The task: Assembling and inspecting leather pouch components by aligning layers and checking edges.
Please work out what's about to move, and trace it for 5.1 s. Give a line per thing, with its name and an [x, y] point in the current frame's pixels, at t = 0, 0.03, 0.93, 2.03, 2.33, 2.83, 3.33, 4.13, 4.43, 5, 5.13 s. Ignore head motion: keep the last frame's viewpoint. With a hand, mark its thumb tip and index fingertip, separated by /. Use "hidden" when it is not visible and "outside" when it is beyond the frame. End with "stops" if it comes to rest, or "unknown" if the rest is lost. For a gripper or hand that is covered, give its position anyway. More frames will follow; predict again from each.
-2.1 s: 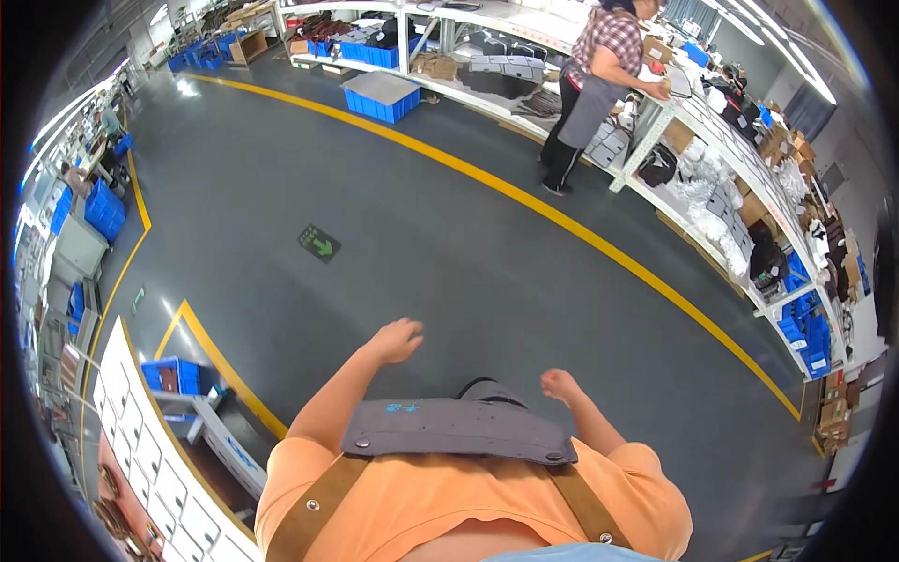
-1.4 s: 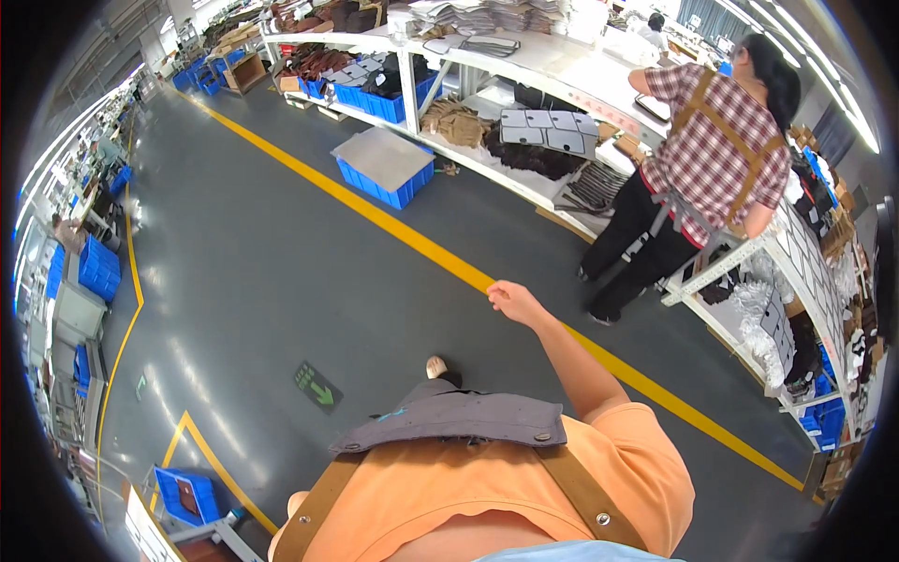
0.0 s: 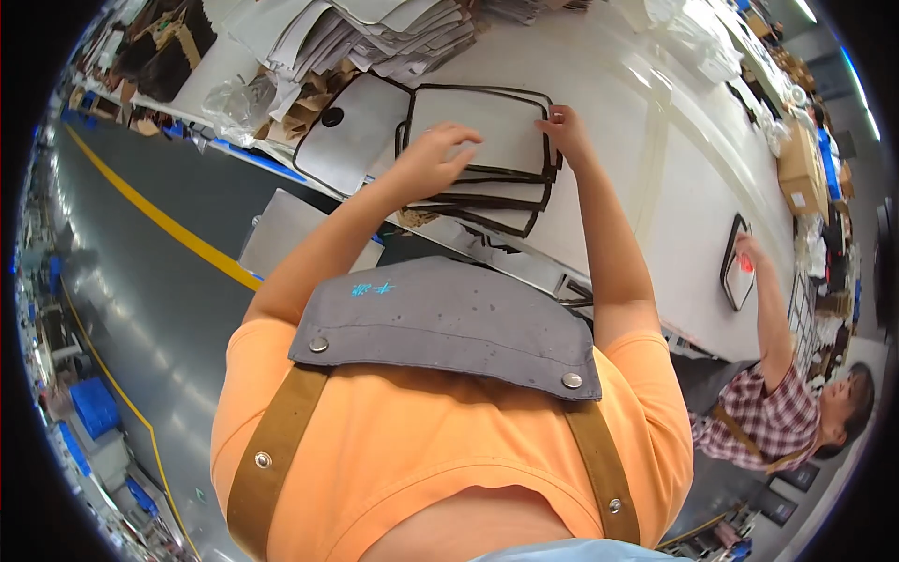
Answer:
stack of black-edged leather panels: [480, 155] [484, 151] [605, 110] [618, 121] [601, 130] [608, 137] [615, 130] [607, 139] [605, 135] [597, 151] [594, 157]
left hand: [459, 158]/[464, 144] [477, 153]/[481, 135] [473, 126]/[482, 91] [525, 137]/[504, 108] [500, 123]/[493, 88] [509, 130]/[508, 102] [504, 129]/[510, 105] [498, 130]/[501, 96] [525, 148]/[517, 104] [507, 144]/[509, 102] [518, 149]/[520, 102]
right hand: [536, 124]/[548, 113] [534, 123]/[547, 111] [535, 98]/[536, 96] [526, 95]/[533, 83] [527, 81]/[525, 88] [525, 103]/[528, 101] [533, 121]/[536, 126] [530, 133]/[532, 131] [522, 114]/[518, 118] [525, 133]/[531, 136] [522, 118]/[520, 124]

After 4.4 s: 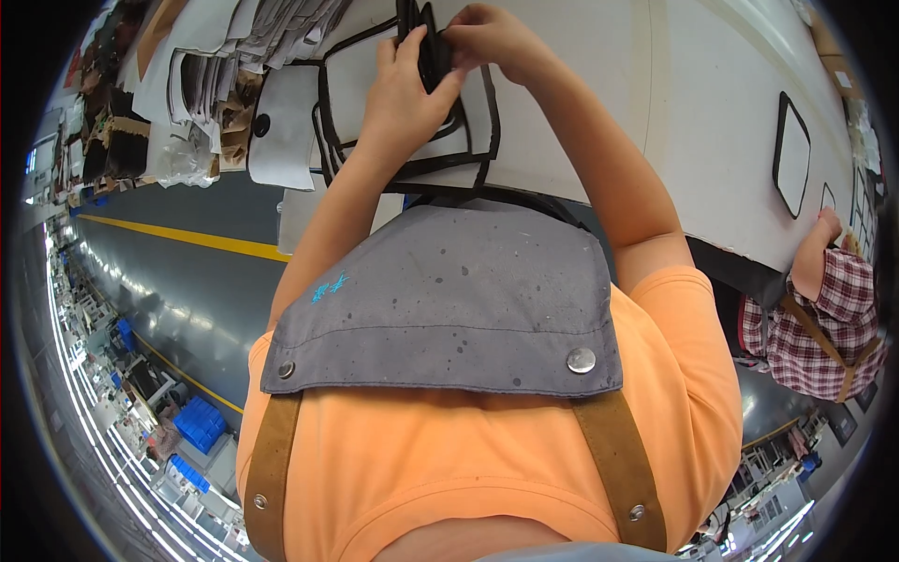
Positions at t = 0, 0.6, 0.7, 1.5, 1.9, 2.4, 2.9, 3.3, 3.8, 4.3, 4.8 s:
stack of black-edged leather panels: [433, 77] [427, 105] [439, 107] [430, 94] [401, 85] [368, 87] [354, 44] [349, 41] [353, 32] [363, 32] [422, 19]
left hand: [450, 77]/[421, 31] [425, 83]/[409, 34] [439, 84]/[418, 29] [440, 88]/[410, 24] [402, 78]/[370, 5] [350, 71]/outside [380, 76]/[294, 19] [383, 82]/[291, 25] [390, 77]/[300, 21] [395, 73]/[307, 19] [436, 58]/outside
right hand: [442, 34]/[446, 37] [462, 50]/[476, 48] [444, 39]/[451, 42] [429, 45]/[430, 50] [469, 86]/[485, 69] [486, 60]/[499, 63] [412, 65]/[414, 29] [407, 66]/[410, 24] [413, 58]/[419, 11] [411, 63]/[424, 10] [451, 52]/outside

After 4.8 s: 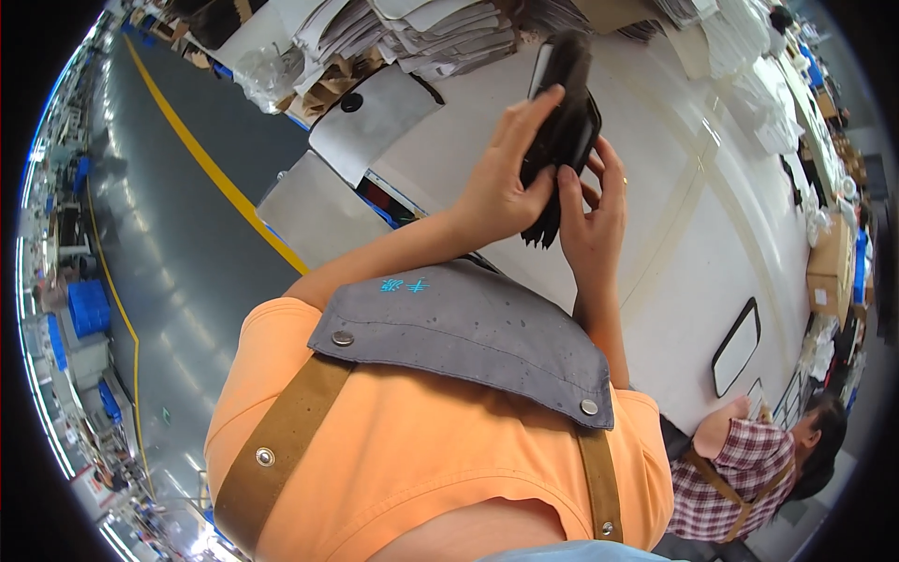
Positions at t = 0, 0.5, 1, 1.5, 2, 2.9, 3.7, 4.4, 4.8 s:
stack of black-edged leather panels: [562, 138] [568, 152] [481, 327] [458, 516] [387, 560] outside outside outside outside
plain white-lined leather panel: hidden [577, 142] [508, 325] [469, 519] outside outside outside outside outside
left hand: [550, 169]/[558, 92] [570, 257]/[612, 192] [460, 404]/[521, 383] [409, 528]/[443, 550] [349, 548]/[352, 553] outside outside outside outside
right hand: [560, 172]/[594, 135] [570, 238]/[611, 199] [503, 377]/[524, 365] [432, 525]/[454, 527] [364, 559]/[369, 557] outside outside outside outside

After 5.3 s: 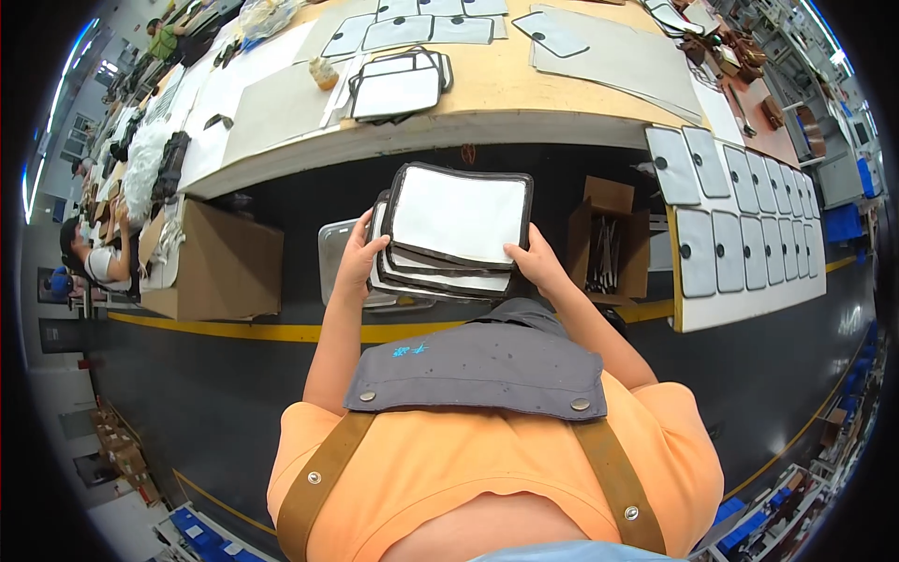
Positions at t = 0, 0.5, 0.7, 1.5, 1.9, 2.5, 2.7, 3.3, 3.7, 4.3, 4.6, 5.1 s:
stack of black-edged leather panels: [452, 232] [391, 84] [393, 94] stops
plain white-lined leather panel: [459, 215] [391, 87] [391, 97] [449, 46] [488, 70] [497, 78] [500, 75] [499, 77] [387, 5] [400, 97] stops
plain white-lined leather panel: hidden hidden hidden hidden hidden hidden hidden [533, 83] [532, 86] [534, 96] stops
left hand: [387, 238]/[378, 211] [337, 103]/[329, 90] [425, 109]/[406, 90] [445, 38]/[439, 45] [509, 62]/[512, 69] [532, 80]/[520, 75] [541, 79]/[526, 74] [520, 82]/[515, 74] [370, 11]/outside [501, 105]/[502, 87] [517, 126]/[519, 113] [509, 109]/[510, 102]
right hand: [505, 246]/[509, 229] [453, 121]/[453, 120] [503, 127]/[501, 134] [562, 85]/[566, 75] [532, 71]/[535, 75] [543, 67]/[531, 76] [539, 64]/[532, 73] [533, 72]/[529, 75] [577, 99]/[578, 98] [571, 94]/[571, 97] [553, 72]/[558, 66] [593, 54]/[592, 50]

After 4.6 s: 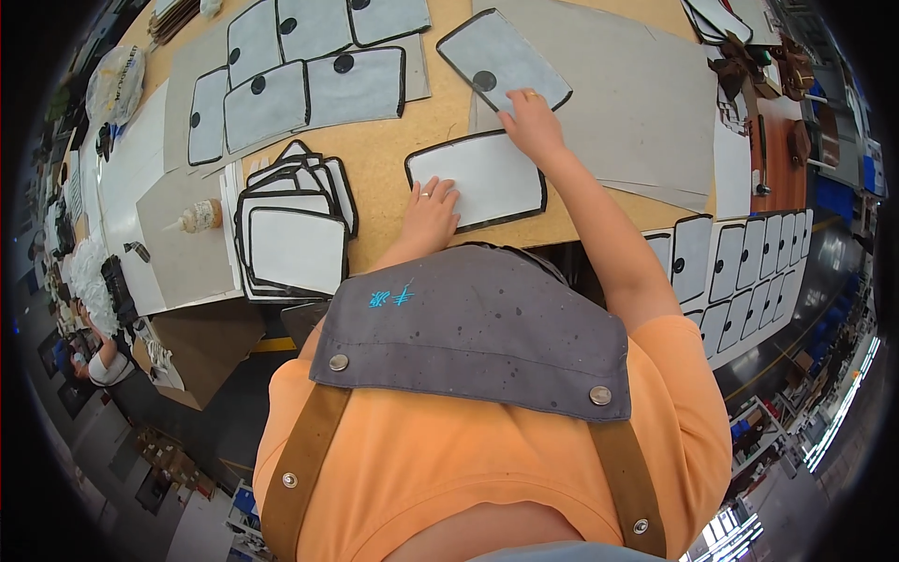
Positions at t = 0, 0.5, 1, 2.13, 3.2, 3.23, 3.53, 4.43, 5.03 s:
plain white-lined leather panel: [478, 181] [519, 156] stops
leather panel with round black patch: [503, 65] [525, 53] [590, 164] [495, 166] [458, 204] [458, 202] [454, 189] [450, 185] [448, 184]
left hand: [453, 219]/[454, 194] [439, 199]/[440, 183] [458, 127]/[452, 120] [431, 199]/[424, 198] [404, 188]/[411, 194] [404, 188]/[410, 194] [406, 178]/[403, 175] [412, 179]/[412, 162] [407, 185]/[408, 165]
right hand: [504, 115]/[513, 101] [573, 83]/[572, 71] [643, 173]/[631, 149] [537, 155]/[522, 143] [528, 195]/[526, 192] [528, 194]/[525, 190] [530, 178]/[529, 172] stops

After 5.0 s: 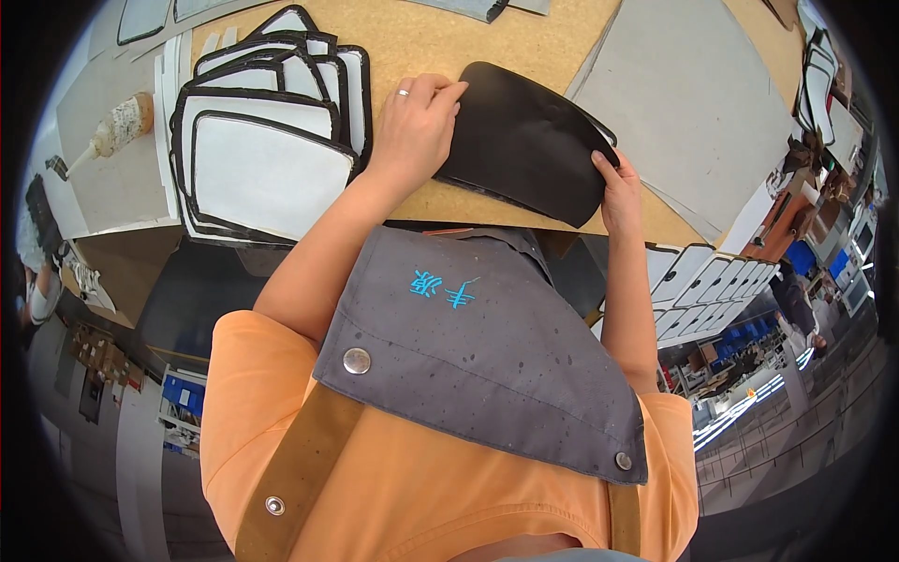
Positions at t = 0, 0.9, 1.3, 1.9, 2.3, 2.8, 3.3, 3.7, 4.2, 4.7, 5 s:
left hand: [451, 109]/[462, 84] [463, 119]/[482, 87] [476, 122]/[487, 79] [502, 137]/[521, 97] [520, 149]/[547, 109] [516, 144]/[542, 108] [533, 141]/[561, 111] [543, 158]/[574, 133] [554, 148]/[588, 129] stops
right hand: [595, 154]/[592, 143] [590, 152]/[585, 143] [589, 151]/[582, 145] [583, 150]/[574, 144] [579, 145]/[570, 138] [579, 156]/[571, 159] [578, 149]/[568, 160] [575, 143]/[565, 155] [580, 139]/[564, 154] [580, 137]/[561, 147] [558, 179]/[535, 188]

